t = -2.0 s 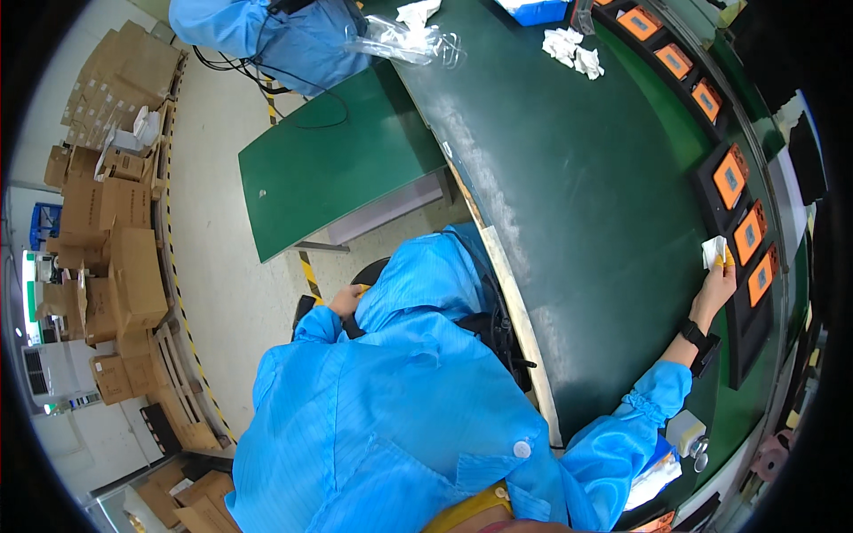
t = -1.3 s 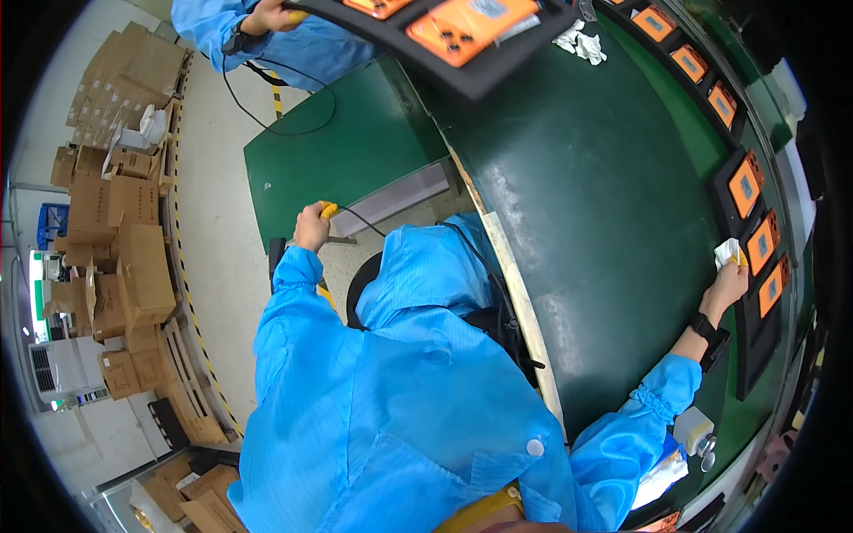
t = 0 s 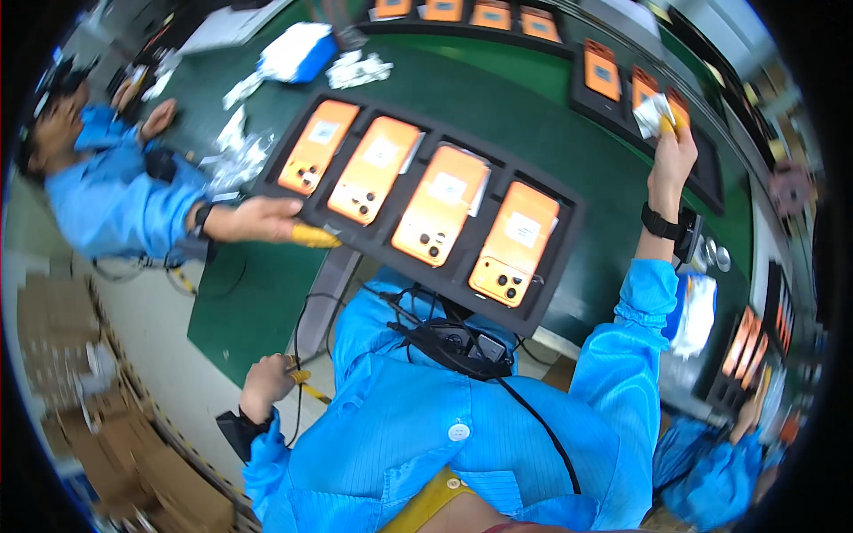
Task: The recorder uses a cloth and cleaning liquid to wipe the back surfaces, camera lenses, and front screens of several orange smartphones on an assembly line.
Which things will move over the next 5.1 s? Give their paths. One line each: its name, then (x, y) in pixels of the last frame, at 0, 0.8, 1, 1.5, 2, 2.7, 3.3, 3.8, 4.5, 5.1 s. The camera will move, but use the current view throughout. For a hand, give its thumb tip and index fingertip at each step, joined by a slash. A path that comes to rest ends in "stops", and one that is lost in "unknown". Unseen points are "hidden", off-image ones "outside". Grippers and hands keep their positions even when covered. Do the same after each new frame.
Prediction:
white cleaning cloth: (652, 115) (644, 300) (644, 300) (644, 300) (644, 300) (644, 300) (644, 300) (644, 300) (644, 300) (591, 282)
black foam tray of phones: (416, 207) (426, 190) (433, 197) (459, 221) (483, 216) (517, 178) (497, 175) (470, 215) (433, 209) (443, 213)
orange smartphone: (319, 145) (321, 138) (324, 145) (359, 156) (401, 143) (579, 105) (601, 167) (572, 256) (498, 259) (539, 272)
left hand: (287, 377)/(287, 365) (418, 284)/(434, 268) (422, 289)/(442, 279) (459, 319)/(483, 319) (471, 316)/(486, 316) (405, 261)/(412, 235) (314, 200)/(324, 182) (303, 175)/(311, 151) (300, 140)/(298, 125) (508, 286)/(528, 262)
right hand: (662, 120)/(662, 103) (726, 303)/(730, 301) (705, 319)/(709, 314) (690, 295)/(700, 274) (564, 217)/(578, 207) (566, 229)/(586, 194) (566, 245)/(576, 220) (490, 333)/(492, 312) (593, 301)/(606, 291) (599, 281)/(600, 278)

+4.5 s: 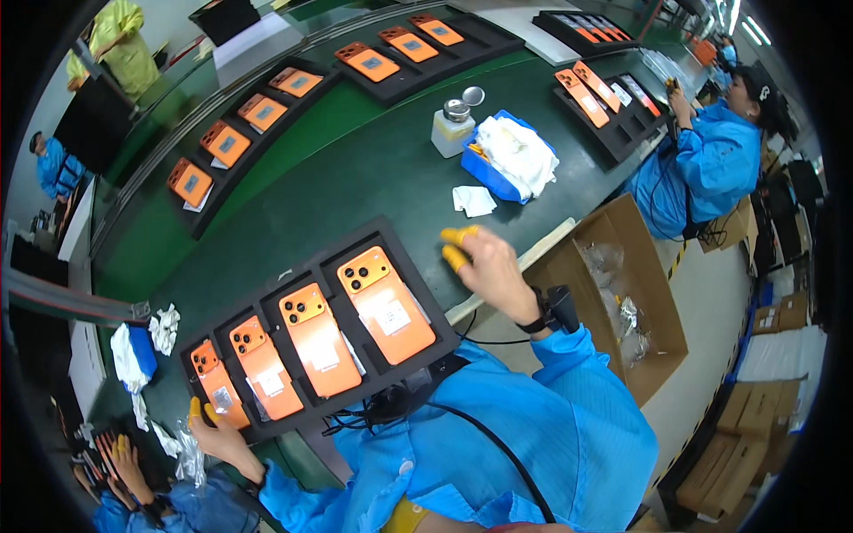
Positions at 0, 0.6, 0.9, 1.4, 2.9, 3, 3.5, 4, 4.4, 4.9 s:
white cleaning cloth: (473, 201) (427, 254) (406, 308) (399, 316) (469, 102) (469, 102) (408, 195) (398, 215) (389, 178) (377, 213)
orange smartphone: (385, 304) (386, 307) (386, 307) (386, 307) (337, 272) (351, 268) (381, 264) (378, 260) (384, 262) (381, 273)
left hand: (204, 410)/(192, 403) (382, 342)/(370, 315) (383, 309)/(381, 294) (388, 306)/(383, 293) (364, 304)/(332, 289) (375, 303)/(348, 290) (383, 316)/(367, 299) (385, 316)/(376, 316) (388, 323)/(380, 317) (386, 320)/(377, 325)
right hand: (451, 254)/(448, 236) (434, 240)/(433, 235) (405, 282)/(393, 287) (406, 295)/(403, 295) (477, 125)/(471, 116) (479, 125)/(473, 116) (432, 211)/(415, 196) (423, 240)/(402, 228) (418, 221)/(402, 208) (408, 250)/(394, 241)

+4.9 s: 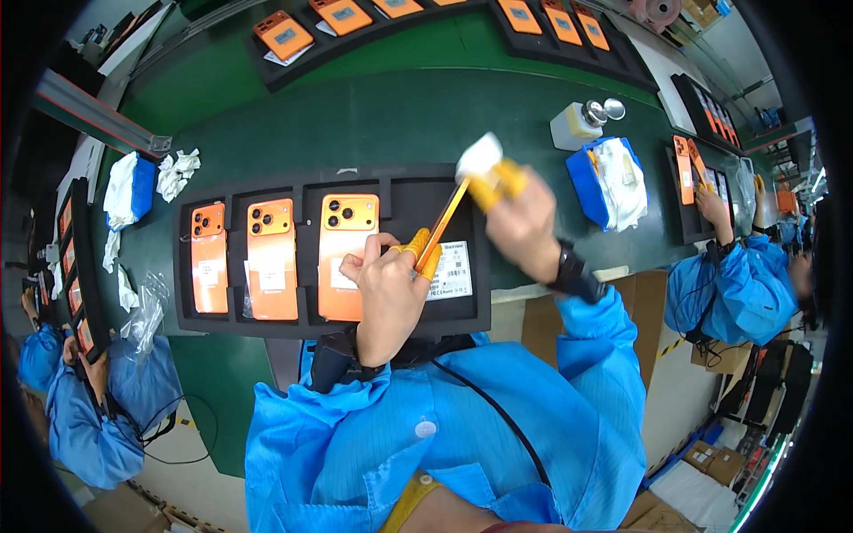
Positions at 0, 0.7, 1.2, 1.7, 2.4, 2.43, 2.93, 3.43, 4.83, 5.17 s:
white cleaning cloth: (478, 157) (474, 134) (451, 202) (479, 195) (464, 173) (462, 171) (425, 210) (405, 151) (414, 200) (502, 119)
orange smartphone: (446, 217) (455, 207) (436, 202) (429, 224) (428, 285) (428, 287) (402, 245) (399, 239) (409, 178) (380, 169)
left hand: (423, 265)/(412, 266) (455, 203)/(446, 200) (413, 220)/(409, 200) (410, 234)/(403, 214) (409, 249)/(442, 253) (409, 247)/(441, 254) (381, 218)/(411, 206) (363, 206)/(395, 202) (376, 177)/(399, 168) (379, 176)/(357, 161)
right hand: (483, 209)/(477, 193) (489, 159)/(473, 132) (456, 248)/(449, 220) (490, 217)/(480, 197) (475, 203)/(460, 178) (473, 201)/(456, 177) (448, 248)/(424, 239) (432, 179)/(399, 157) (429, 235)/(411, 214) (517, 138)/(508, 116)

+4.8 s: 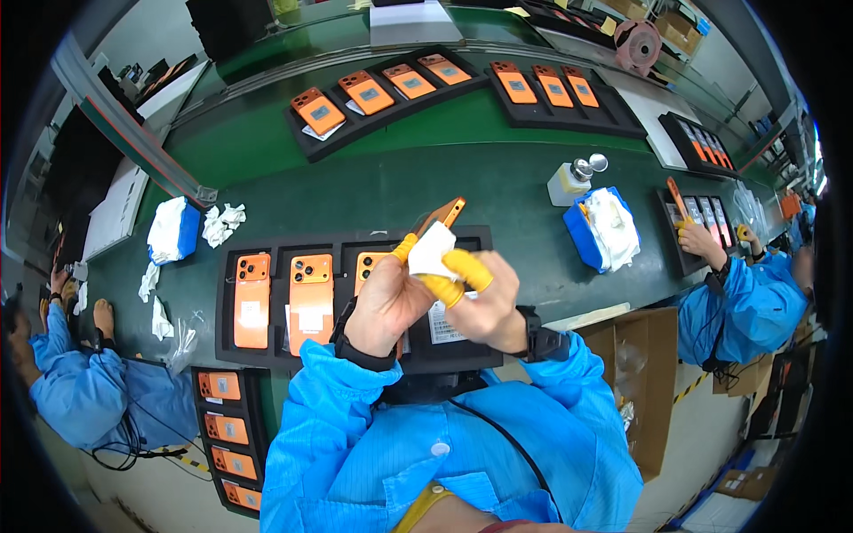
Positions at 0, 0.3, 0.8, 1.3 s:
white cleaning cloth: (433, 252) (502, 184) (523, 185) (492, 168)
orange smartphone: (429, 237) (406, 229) (450, 251) (450, 253)
left hand: (401, 237)/(421, 230) (404, 236)/(387, 223) (461, 282)/(441, 254) (513, 319)/(501, 286)
right hand: (446, 281)/(430, 261) (515, 198)/(506, 180) (536, 201)/(535, 180) (514, 179)/(503, 165)

